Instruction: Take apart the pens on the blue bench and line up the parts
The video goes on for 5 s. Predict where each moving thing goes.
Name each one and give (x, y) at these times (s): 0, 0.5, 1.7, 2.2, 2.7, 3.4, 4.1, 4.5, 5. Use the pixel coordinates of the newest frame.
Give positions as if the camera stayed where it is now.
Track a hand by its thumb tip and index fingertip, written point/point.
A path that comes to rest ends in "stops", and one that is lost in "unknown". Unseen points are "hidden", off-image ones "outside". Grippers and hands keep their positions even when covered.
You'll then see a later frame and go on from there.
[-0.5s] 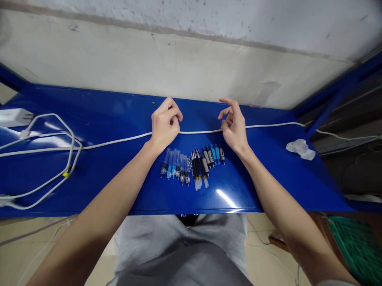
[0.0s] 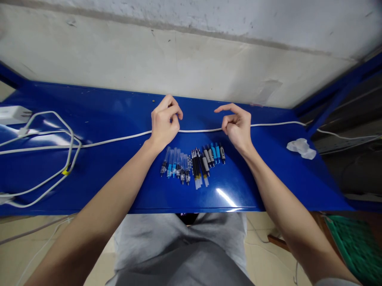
left hand: (175, 111)/(181, 120) (170, 104)/(179, 109) (168, 106)/(173, 113) (160, 90)/(176, 115) (162, 96)/(178, 103) (183, 102)/(176, 93) (179, 97)/(181, 102) (187, 102)/(184, 105) (188, 104)/(188, 105)
right hand: (225, 126)/(216, 113) (234, 116)/(225, 116) (232, 106)/(218, 111) (249, 106)/(227, 114) (227, 109)/(229, 99) (219, 113)/(215, 110) (220, 112)/(218, 118) (220, 113)/(219, 116) (219, 114)/(225, 116)

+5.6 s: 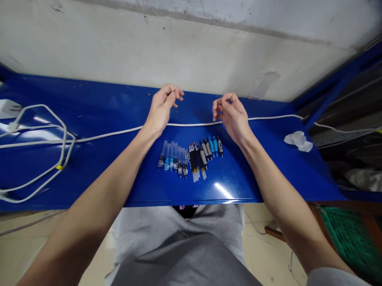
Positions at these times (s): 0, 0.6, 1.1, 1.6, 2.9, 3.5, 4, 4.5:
left hand: (180, 92)/(180, 96) (181, 102)/(183, 99) (175, 109)/(183, 105) (175, 101)/(180, 102) (171, 89)/(171, 94) (177, 101)/(165, 105) (173, 108)/(165, 111) (173, 119)/(171, 121)
right hand: (219, 102)/(223, 103) (221, 111)/(233, 84) (224, 111)/(227, 84) (224, 109)/(226, 88) (212, 107)/(222, 109) (220, 106)/(236, 114) (233, 105)/(250, 113) (231, 109)/(242, 119)

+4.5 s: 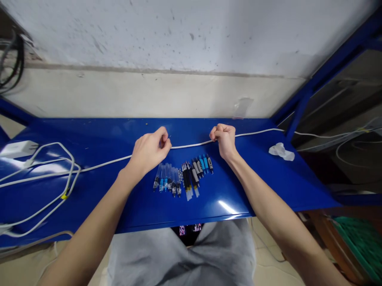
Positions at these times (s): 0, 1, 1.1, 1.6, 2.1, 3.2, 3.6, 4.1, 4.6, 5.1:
clear pen barrel with dark clicker: (158, 177) (155, 165) (156, 164) (153, 153) (165, 129) (164, 129) (164, 128) (163, 128) (164, 129) (166, 129)
left hand: (166, 143)/(164, 145) (156, 165)/(150, 168) (156, 164)/(150, 167) (155, 152)/(151, 152) (168, 127)/(166, 125) (166, 128)/(165, 125) (166, 128)/(164, 125) (166, 128)/(165, 125) (167, 128)/(166, 127) (169, 129)/(167, 128)
right hand: (214, 131)/(223, 138) (199, 129)/(205, 123) (198, 132)/(201, 119) (197, 136)/(193, 124) (205, 131)/(204, 127) (201, 138)/(202, 134) (195, 136)/(195, 137) (197, 130)/(201, 134) (193, 136)/(200, 134) (195, 132)/(196, 136)

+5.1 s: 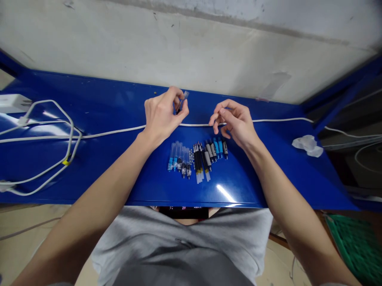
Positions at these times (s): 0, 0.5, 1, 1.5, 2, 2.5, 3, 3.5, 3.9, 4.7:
clear pen barrel with dark clicker: (182, 100) (183, 105) (186, 109) (187, 108) (192, 108) (194, 113) (195, 118) (197, 114) (194, 116) (197, 115)
black ink refill: hidden hidden hidden hidden (215, 89) (215, 98) (215, 102) (207, 113) (204, 115) (204, 114)
left hand: (184, 101)/(182, 100) (185, 105)/(186, 103) (188, 106)/(189, 104) (189, 107)/(190, 106) (190, 110)/(198, 104) (195, 115)/(205, 113) (202, 119)/(206, 116) (200, 117)/(201, 115) (200, 119)/(202, 114) (195, 113)/(196, 118)
right hand: (220, 107)/(217, 113) (211, 119)/(210, 123) (208, 185)/(198, 139) (207, 182)/(194, 138) (201, 109)/(219, 74) (204, 114)/(213, 97) (211, 110)/(213, 98) (215, 106)/(226, 105) (214, 103)/(226, 103) (218, 154)/(216, 130)

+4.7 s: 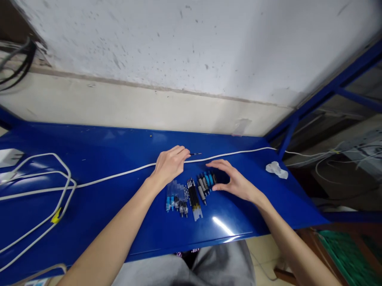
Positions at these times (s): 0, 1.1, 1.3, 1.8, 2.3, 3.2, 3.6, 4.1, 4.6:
black ink refill: (195, 154) (193, 155) (193, 155) (195, 152) (194, 151) (196, 158) (196, 160) (196, 163) hidden
left hand: (188, 154)/(189, 157) (187, 153)/(188, 158) (187, 153)/(188, 158) (188, 153)/(190, 157) (189, 151)/(189, 155) (203, 167)/(198, 163) (198, 163)/(197, 162) (198, 164)/(197, 162) (196, 160)/(196, 158)
right hand: (210, 189)/(206, 167) (187, 193)/(186, 191) (185, 192)/(186, 188) (184, 192)/(189, 187) (200, 159)/(204, 157) (201, 158)/(206, 157) (200, 159)/(202, 160) (197, 160)/(201, 164) (212, 161)/(211, 154)

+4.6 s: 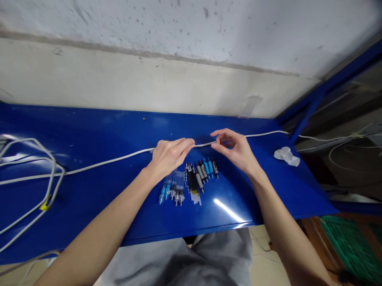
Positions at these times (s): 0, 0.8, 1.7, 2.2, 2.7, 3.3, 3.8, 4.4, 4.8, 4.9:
clear pen barrel with dark clicker: hidden (171, 147) (164, 143) (166, 143) (162, 143) (169, 141) (175, 149) (177, 139) (175, 140) (174, 140)
grey pen grip with tip: (215, 168) (220, 130) (195, 135) (196, 135) (191, 136) stops
left hand: (193, 145)/(193, 143) (189, 144)/(191, 144) (183, 140)/(184, 141) (185, 140)/(186, 141) (181, 137)/(182, 137) (183, 140)/(183, 139) (182, 146)/(193, 128) (184, 139)/(187, 132) (186, 139)/(186, 138) (186, 139)/(187, 138)
right hand: (211, 147)/(210, 138) (216, 142)/(217, 119) (198, 126)/(195, 135) (199, 126)/(196, 134) (192, 131)/(191, 133) (189, 138)/(187, 136) (186, 145)/(176, 145) (190, 136)/(187, 136) (191, 135)/(188, 136) (192, 134)/(189, 137)

